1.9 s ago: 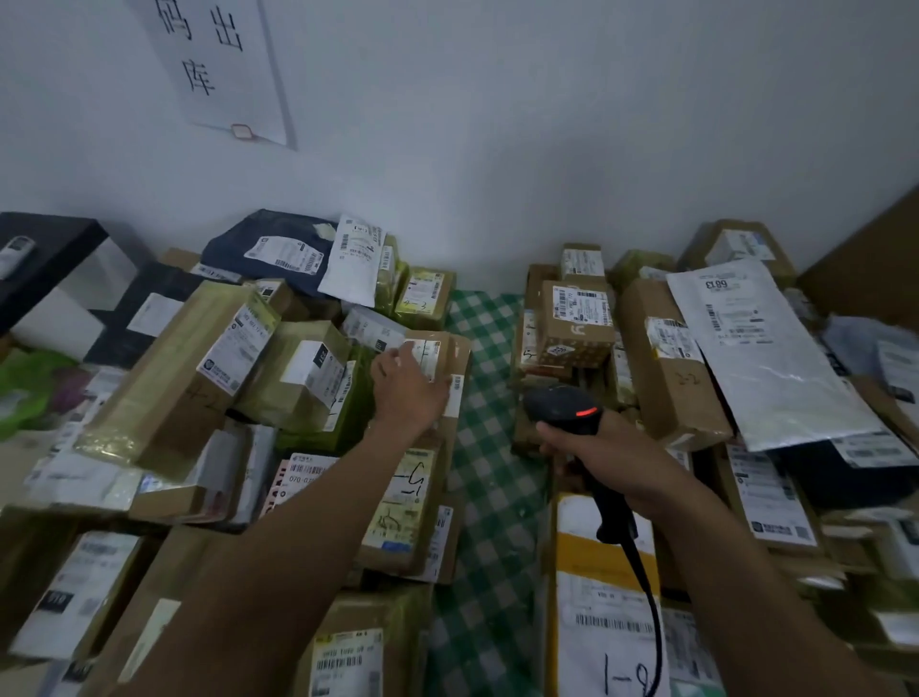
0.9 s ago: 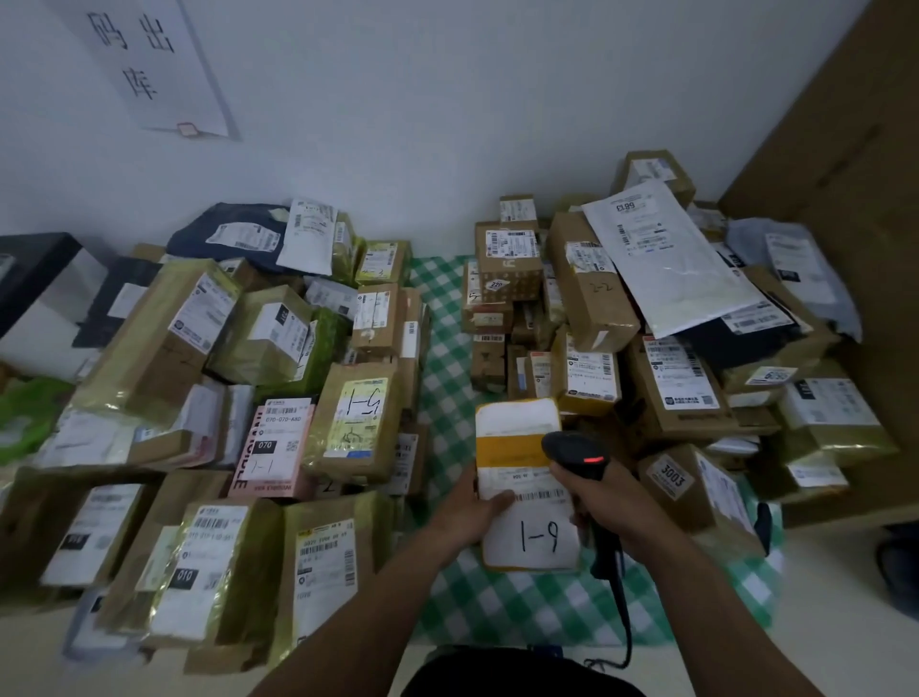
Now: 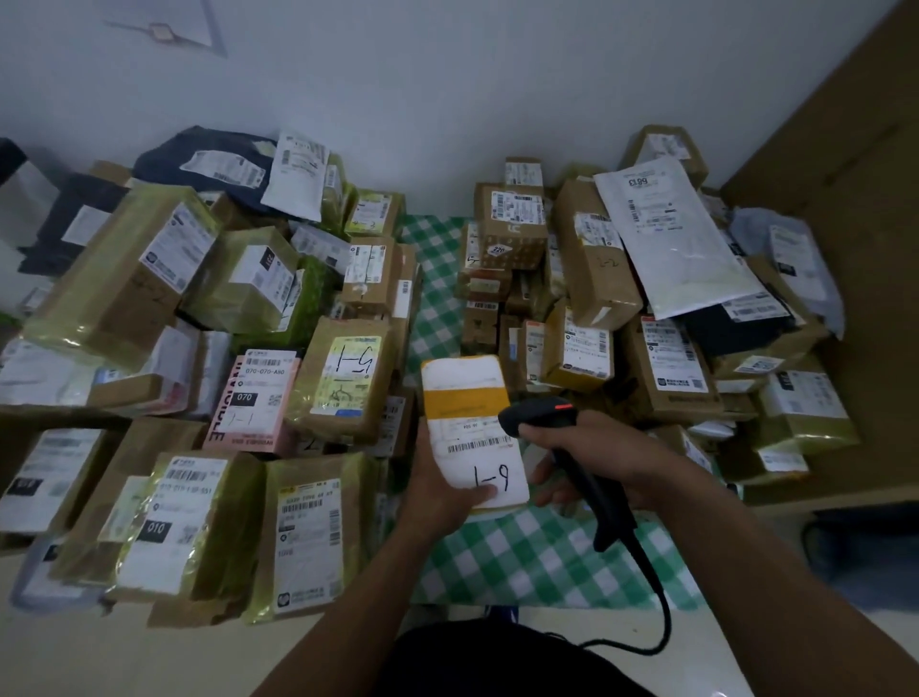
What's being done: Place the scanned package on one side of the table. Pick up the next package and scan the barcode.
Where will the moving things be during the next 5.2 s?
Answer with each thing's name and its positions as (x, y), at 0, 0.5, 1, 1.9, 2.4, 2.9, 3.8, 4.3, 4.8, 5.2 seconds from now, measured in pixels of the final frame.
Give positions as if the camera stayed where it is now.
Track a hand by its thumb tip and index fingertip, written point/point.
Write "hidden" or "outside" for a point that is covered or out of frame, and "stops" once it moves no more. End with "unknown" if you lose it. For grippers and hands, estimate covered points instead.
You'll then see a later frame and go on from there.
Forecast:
black corded barcode scanner: (553, 433) (557, 438) (528, 438) (599, 404) (652, 292) (602, 238) (620, 249) (609, 238) (578, 248) (572, 248)
white box with yellow stripe marked 1-9: (474, 434) (468, 435) (479, 451) (432, 498) (441, 462) stops
brown box with patterned tape: (514, 224) (514, 224) (514, 224) (514, 224) (514, 224) (515, 220) (522, 246) (491, 240) (468, 242) (457, 245)
left hand: (502, 492)/(447, 419) (497, 495)/(445, 424) (485, 522)/(437, 429) (524, 449)/(458, 393) (556, 258)/(550, 249) (514, 217)/(504, 225) (539, 257)/(498, 254) (497, 244)/(462, 208) (472, 246)/(441, 205) (463, 246)/(435, 211)
right hand: (516, 431)/(518, 438) (526, 439)/(534, 455) (494, 433)/(497, 427) (566, 401)/(564, 389) (620, 284)/(616, 282) (574, 236)/(569, 244) (600, 246)/(598, 233) (577, 247)/(586, 223) (549, 260)/(542, 234) (544, 258)/(536, 237)

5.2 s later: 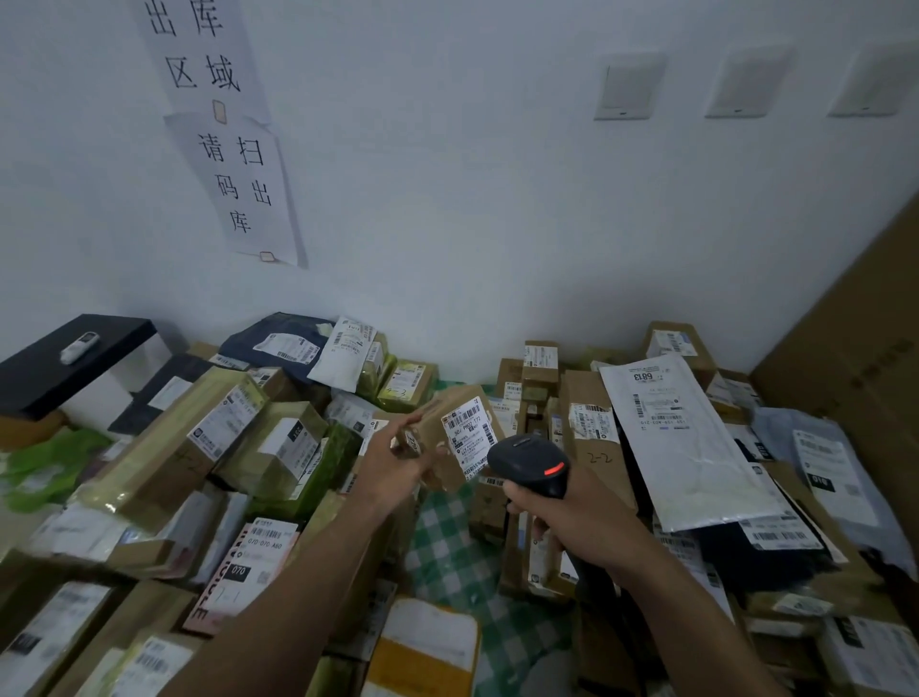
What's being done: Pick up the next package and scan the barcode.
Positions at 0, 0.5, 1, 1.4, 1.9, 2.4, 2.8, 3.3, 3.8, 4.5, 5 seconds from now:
black corded barcode scanner: (536, 473) (454, 413) (470, 423) (532, 383) (528, 390) (530, 376) (534, 384) (525, 373) (485, 363) (521, 361) (573, 361)
brown box with patterned tape: (457, 435) (340, 426) (320, 439) stops
small brown box with blue-marked label and handwriting: (507, 417) (507, 417) (507, 417) (495, 418) (492, 425) (484, 388) (482, 394) (469, 371) (423, 347) (408, 361) (408, 361)
left hand: (450, 448)/(429, 413) (328, 430)/(306, 432) (364, 434)/(342, 411) (495, 425)/(468, 410) (494, 444)/(483, 435) (489, 414)/(462, 397) (490, 419)/(460, 395) (474, 399)/(446, 376) (421, 363)/(408, 351) (467, 367)/(459, 355) (543, 366)/(536, 367)
right hand: (506, 482)/(504, 457) (427, 421)/(424, 410) (443, 427)/(444, 418) (507, 383)/(508, 390) (507, 392)/(509, 403) (506, 377)/(505, 393) (507, 384)/(508, 403) (499, 372)/(498, 383) (462, 363)/(464, 360) (501, 360)/(502, 365) (553, 360)/(551, 368)

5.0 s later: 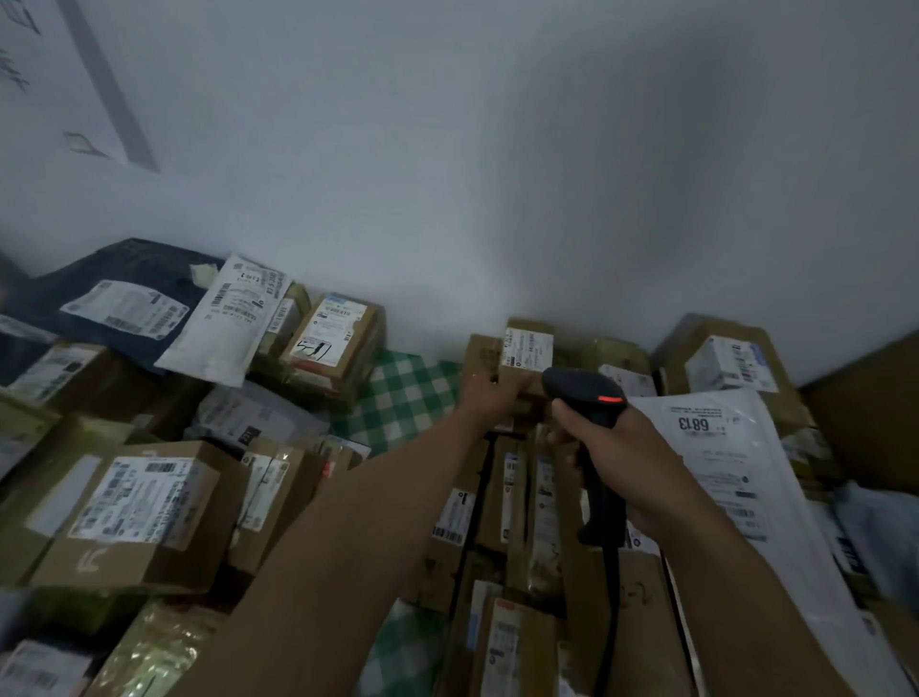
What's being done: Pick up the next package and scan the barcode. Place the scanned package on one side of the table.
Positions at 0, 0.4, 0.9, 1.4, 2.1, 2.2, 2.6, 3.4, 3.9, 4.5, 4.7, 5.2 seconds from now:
black corded barcode scanner: (590, 410) (584, 415) (529, 454) (512, 492) (507, 419) (501, 414) (510, 413) (504, 415) (515, 447) (514, 514) (538, 538) (567, 626)
small brown box with white label: (526, 355) (484, 357) (438, 352) (423, 376) (411, 349) (424, 356) (419, 390) (395, 364) stops
slim brown carton with barcode label: (451, 523) (451, 523) (451, 523) (451, 523) (451, 523) (451, 523) (451, 523) (451, 523) (451, 511) (420, 510) (424, 473) (456, 486)
left hand: (530, 372)/(520, 365) (466, 380)/(468, 370) (395, 365)/(392, 329) (380, 381)/(378, 339) (381, 359)/(386, 364) (395, 369)/(401, 379) (421, 410)/(416, 413) (408, 406)/(404, 358) (470, 523)/(446, 492) (428, 540)/(419, 500) (429, 528)/(401, 471) (463, 612)/(415, 477)
right hand: (555, 402)/(550, 414) (547, 412)/(541, 432) (481, 465)/(484, 449) (461, 509)/(471, 482) (467, 427)/(472, 415) (464, 419)/(468, 407) (479, 416)/(480, 410) (476, 419)/(474, 417) (483, 449)/(483, 457) (470, 515)/(472, 532) (486, 532)/(491, 515) (507, 610)/(517, 572)

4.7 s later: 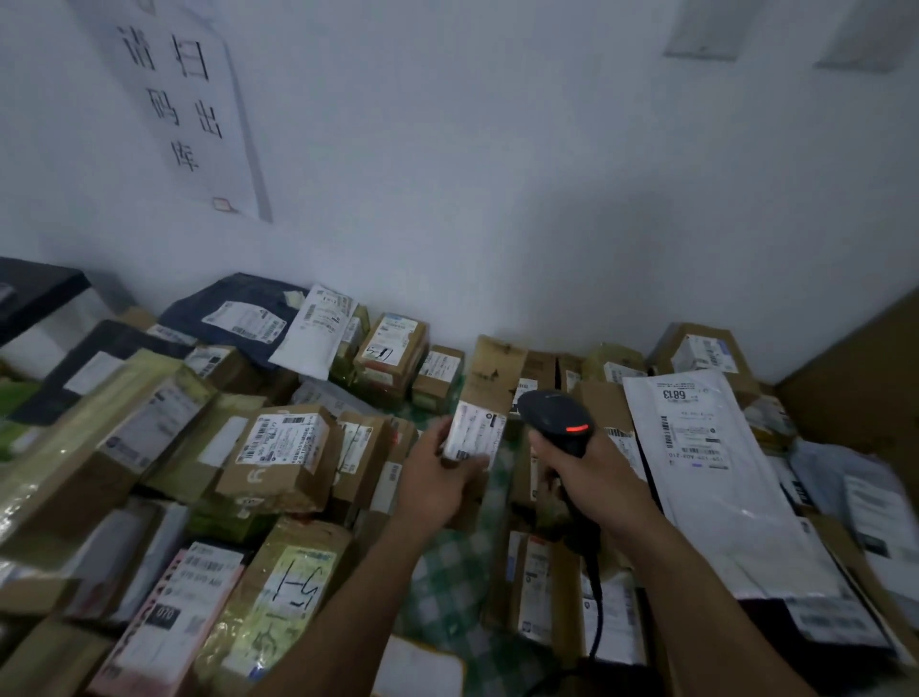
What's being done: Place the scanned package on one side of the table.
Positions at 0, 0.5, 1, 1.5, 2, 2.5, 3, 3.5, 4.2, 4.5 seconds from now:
black corded barcode scanner: (563, 431) (581, 434) (535, 467) (529, 465) (544, 421) (536, 385) (524, 382) (564, 394) (579, 402) (583, 397)
slim brown carton with barcode label: (478, 424) (513, 400) (450, 363) (445, 364) (485, 377) (455, 363) (435, 357) (428, 366) stops
brown box with printed Chinese text: (536, 378) (536, 378) (536, 378) (536, 378) (536, 378) (536, 378) (536, 378) (536, 378) (509, 374) (502, 347)
left hand: (485, 457)/(463, 421) (520, 468)/(486, 395) (474, 425)/(434, 368) (471, 421)/(425, 369) (494, 417)/(452, 375) (469, 390)/(440, 357) (439, 396)/(427, 373) (505, 415)/(496, 398) (497, 403)/(486, 397) (487, 384)/(474, 368)
right hand: (531, 428)/(533, 421) (550, 428)/(554, 409) (497, 473)/(498, 455) (491, 471)/(488, 451) (512, 415)/(518, 402) (509, 381)/(513, 368) (500, 379)/(502, 371) (538, 389)/(537, 388) (554, 397)/(553, 393) (549, 385)/(562, 373)

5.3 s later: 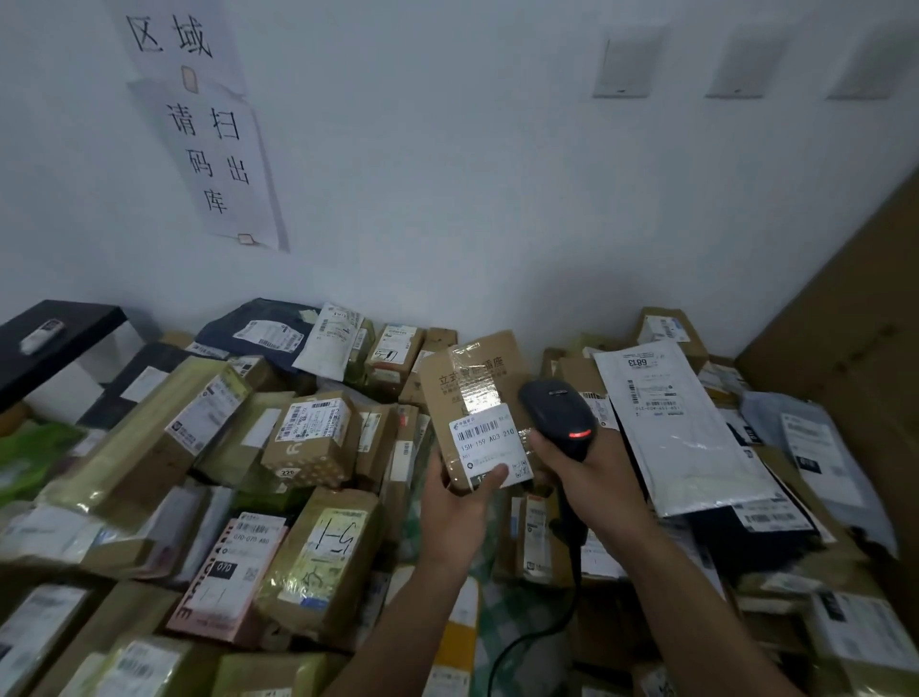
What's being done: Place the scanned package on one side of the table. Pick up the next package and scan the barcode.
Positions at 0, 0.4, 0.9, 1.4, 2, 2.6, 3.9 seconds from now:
black corded barcode scanner: (561, 425) (538, 443) (537, 437) (528, 400) (463, 343) (492, 352) (647, 459)
brown box with printed Chinese text: (481, 411) (466, 370) (464, 364) (456, 348) (400, 323) (384, 309) (388, 327)
left hand: (505, 471)/(468, 436) (484, 424)/(440, 387) (481, 415)/(439, 378) (469, 393)/(431, 362) (391, 334)/(378, 329) (420, 336)/(388, 306) (576, 461)/(578, 440)
right hand: (532, 437)/(539, 419) (512, 461)/(510, 447) (506, 449)/(508, 429) (502, 408)/(505, 393) (442, 350)/(444, 336) (470, 357)/(474, 345) (613, 456)/(618, 445)

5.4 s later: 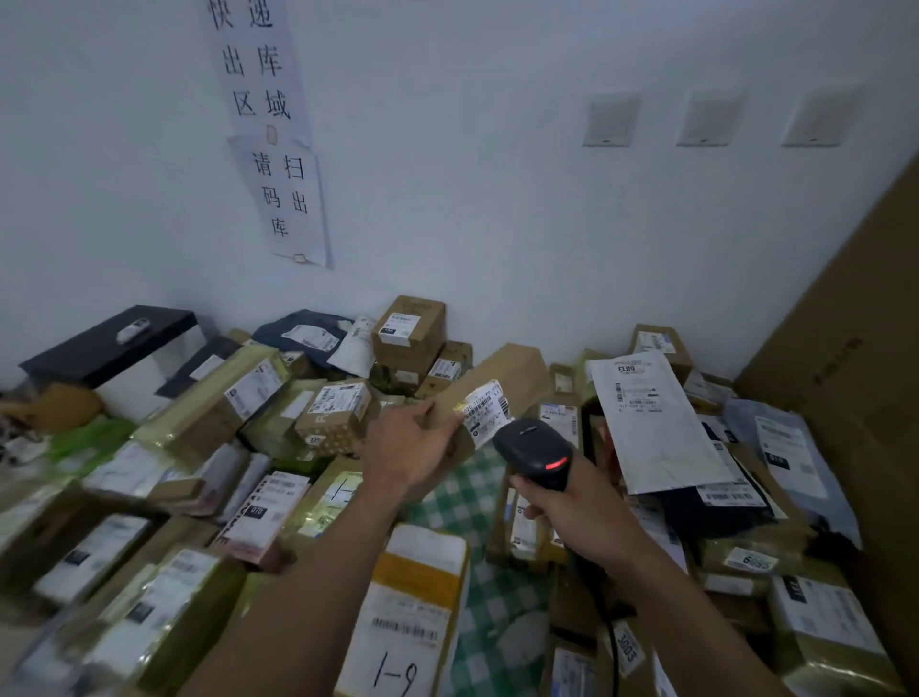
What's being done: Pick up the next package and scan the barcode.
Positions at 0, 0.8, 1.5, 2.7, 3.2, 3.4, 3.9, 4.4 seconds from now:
black corded barcode scanner: (538, 458) (509, 497) (461, 532) (545, 551) (655, 574) (646, 563) (598, 529) (559, 517)
long brown box marked 2-2: (480, 412) (456, 443) (391, 530) (267, 556) stops
small box with yellow side and large label: (563, 537) (563, 537) (563, 537) (563, 537) (577, 513) (563, 504) (529, 507) (485, 479)
left hand: (465, 405)/(441, 404) (440, 437)/(417, 433) (361, 530)/(363, 554) (488, 539)/(482, 519) (579, 527)/(561, 515) (561, 524)/(552, 511) (534, 549)/(508, 519) (500, 524)/(454, 458)
right hand: (513, 478)/(519, 441) (487, 521)/(488, 484) (435, 552)/(438, 525) (516, 554)/(521, 530) (622, 568)/(627, 559) (618, 560)/(624, 550) (569, 528)/(577, 507) (531, 522)/(531, 510)

